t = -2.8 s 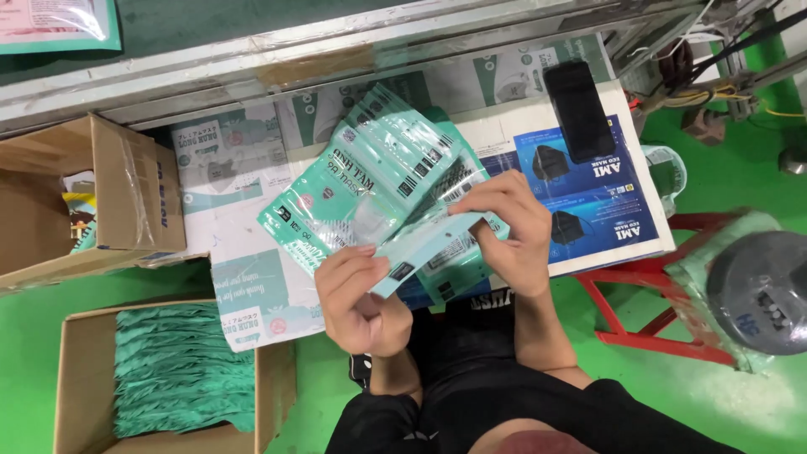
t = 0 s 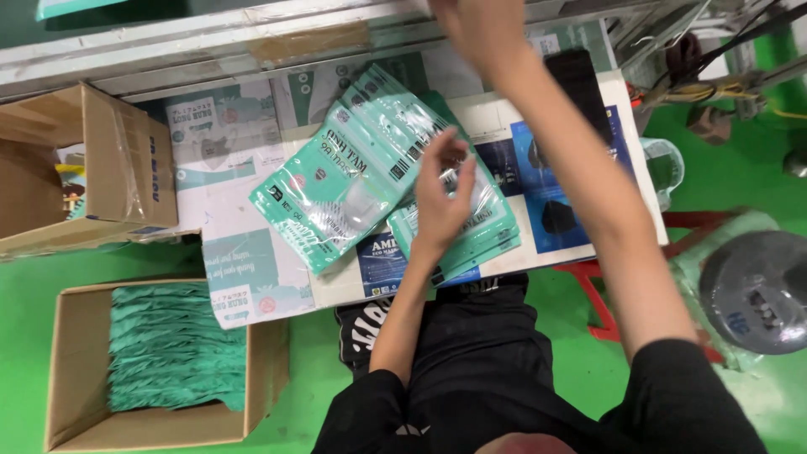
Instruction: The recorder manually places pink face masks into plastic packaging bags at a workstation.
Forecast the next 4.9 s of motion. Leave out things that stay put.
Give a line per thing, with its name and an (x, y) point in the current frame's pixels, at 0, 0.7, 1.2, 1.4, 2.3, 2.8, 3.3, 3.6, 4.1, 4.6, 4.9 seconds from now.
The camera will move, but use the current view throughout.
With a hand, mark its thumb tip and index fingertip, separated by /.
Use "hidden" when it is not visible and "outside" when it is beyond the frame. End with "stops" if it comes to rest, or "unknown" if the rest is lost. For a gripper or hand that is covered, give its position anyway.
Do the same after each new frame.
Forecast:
stack of pink face masks: hidden (498, 180) (478, 189) (475, 202) (572, 207) (539, 271) (506, 325) (503, 328) (540, 268) (519, 238) (513, 240)
teal plastic mask bag: (464, 221) (464, 221) (464, 221) (464, 221) (450, 199) (443, 200) (482, 209) (466, 202) (431, 213) (438, 182) (449, 173)
left hand: (474, 166)/(455, 136) (504, 226)/(490, 187) (485, 232)/(456, 153) (488, 240)/(461, 168) (448, 248)/(451, 224) (440, 255)/(438, 234) (465, 264)/(481, 240) (417, 243)/(448, 210) (499, 253)/(507, 220) (494, 227)/(499, 211) (478, 211)/(479, 201)
right hand: (449, 21)/(455, 1) (518, 218)/(602, 163) (476, 231)/(517, 165) (476, 239)/(491, 188) (559, 235)/(586, 203) (540, 286)/(551, 261) (531, 319)/(507, 292) (530, 322)/(510, 296) (524, 272)/(541, 227) (528, 239)/(527, 208) (505, 252)/(513, 224)

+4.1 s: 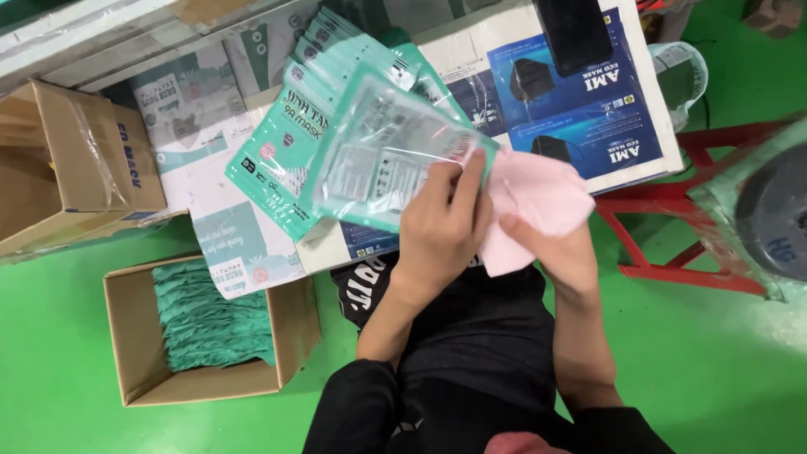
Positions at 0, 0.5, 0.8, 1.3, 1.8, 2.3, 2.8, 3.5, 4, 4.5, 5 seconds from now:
stack of pink face masks: (530, 204) (509, 175) (495, 175) (488, 188) (488, 189) (494, 161) (479, 160) (397, 93) (333, 114) hidden hidden
teal plastic mask bag: (393, 151) (395, 115) (407, 105) (390, 117) (427, 83) (406, 92) (401, 115) (390, 88) (349, 108) (408, 190) (389, 198)
left hand: (475, 189)/(476, 150) (465, 161)/(466, 141) (448, 145)/(444, 133) (460, 145)/(451, 138) (458, 145)/(451, 136) (474, 167)/(476, 151) (477, 177)/(482, 153) (453, 160)/(455, 140) (395, 160)/(391, 150) (382, 193)/(367, 174) (379, 212)/(375, 200)
right hand: (511, 210)/(529, 159) (517, 175)/(518, 142) (487, 189)/(495, 157) (485, 198)/(487, 167) (491, 205)/(502, 177) (501, 174)/(517, 142) (499, 169)/(527, 111) (439, 116)/(436, 110) (400, 144)/(402, 101) (439, 177)/(420, 157) (420, 187)/(408, 179)

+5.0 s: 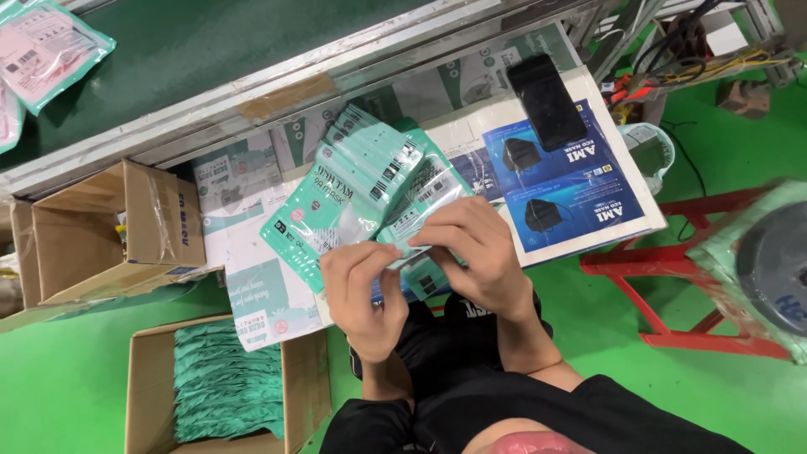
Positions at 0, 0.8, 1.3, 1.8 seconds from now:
teal plastic mask bag: (403, 252) (401, 243) (354, 266) hidden
left hand: (395, 264)/(393, 252) (361, 281)/(353, 269) (263, 294)/(265, 287) (410, 214)/(396, 188)
right hand: (428, 245)/(420, 236) (435, 226)/(421, 214) (427, 279)/(411, 214) unknown

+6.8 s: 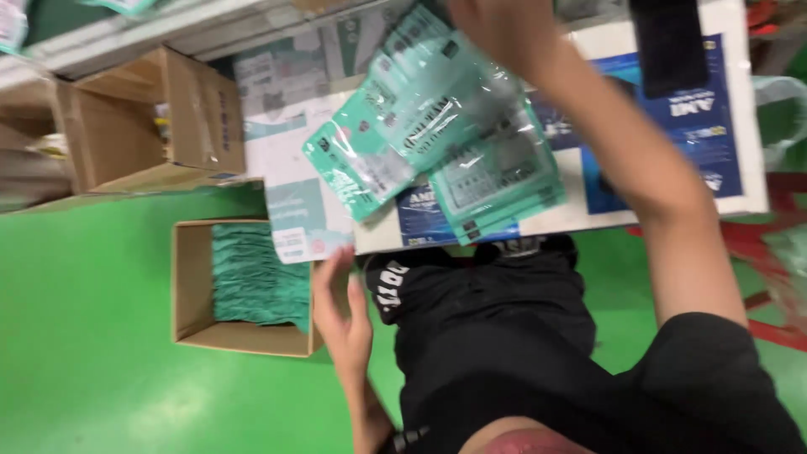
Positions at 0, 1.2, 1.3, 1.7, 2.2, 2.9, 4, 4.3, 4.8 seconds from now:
stack of pink face masks: hidden (480, 199) (476, 200) (517, 181) (644, 190) (630, 239) (648, 177) (633, 140) (511, 150)
teal plastic mask bag: (492, 170) (492, 170) (492, 170) (492, 170) (492, 170) (486, 153) (512, 62) (538, 48) (424, 85)
left hand: (373, 277)/(349, 246) (481, 203)/(463, 140) (487, 208)/(478, 156) (509, 235)/(508, 212) (427, 137)/(408, 93) (473, 217)/(485, 191) (544, 157)/(566, 117) (560, 171)/(587, 130) (495, 197)/(514, 153)

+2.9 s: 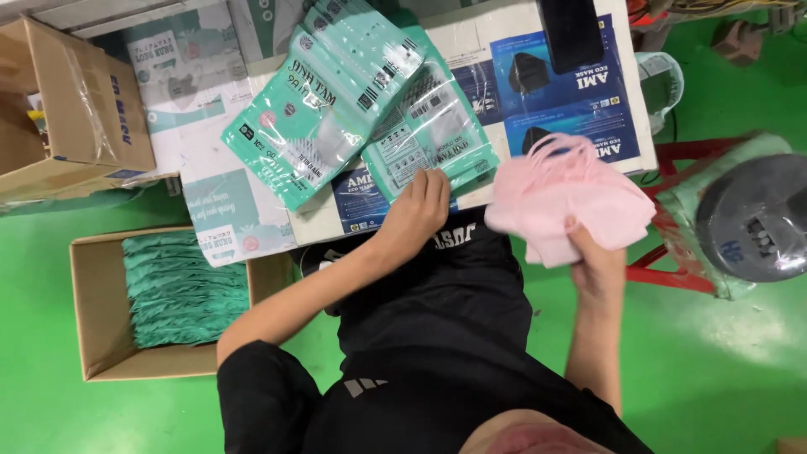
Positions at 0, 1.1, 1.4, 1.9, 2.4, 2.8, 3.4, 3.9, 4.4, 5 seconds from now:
stack of pink face masks: (567, 202) (580, 132) (564, 98) (456, 121) (439, 87) (441, 91) hidden hidden hidden hidden
teal plastic mask bag: (429, 136) (449, 32) (472, 18) (366, 57) (432, 67) (455, 90) (446, 141) (450, 156) (439, 163) (412, 183)
left hand: (424, 198)/(433, 170) (491, 114)/(509, 68) (506, 128)/(528, 82) (450, 156)/(465, 107) (473, 180)/(492, 149) (475, 178)/(502, 137) (464, 132)/(463, 113) (454, 161)/(456, 136) (435, 169)/(446, 141) (422, 188)/(437, 163)
right hand: (579, 224)/(597, 191) (568, 145)/(617, 105) (547, 122)/(577, 82) (480, 137)/(483, 93) (488, 127)/(484, 95) (494, 119)/(500, 87) (487, 148)/(487, 119) (474, 164)/(471, 140) (471, 170)/(464, 141) (450, 210)/(426, 179)

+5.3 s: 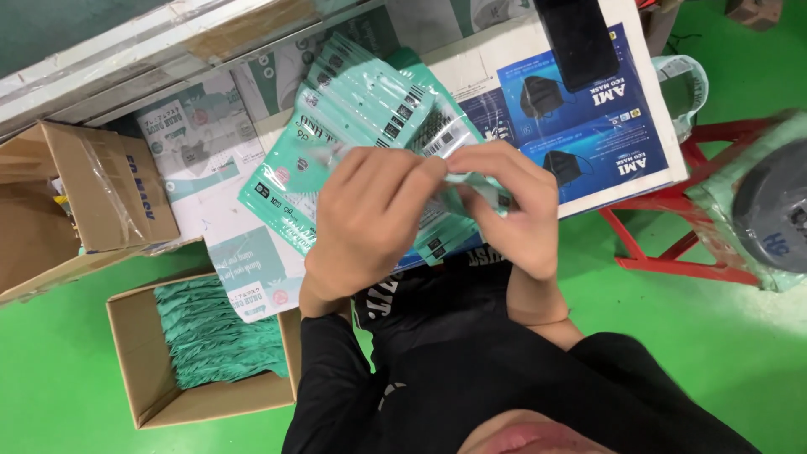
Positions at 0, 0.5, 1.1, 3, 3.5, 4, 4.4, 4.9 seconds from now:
teal plastic mask bag: (416, 174) (387, 188) (436, 187) (377, 131) hidden hidden hidden hidden
stack of pink face masks: hidden hidden hidden hidden hidden hidden (417, 116) (451, 212)
left hand: (435, 193)/(445, 163) (453, 198)/(454, 178) (444, 215)/(455, 185) (303, 198)/(241, 207) (460, 192)/(469, 177) (400, 54)/(355, 3) (437, 164)/(428, 127) (457, 222)/(411, 158)
right hand: (468, 198)/(459, 174) (470, 195)/(475, 175) (477, 206)/(471, 180) (418, 177)/(437, 108) unknown

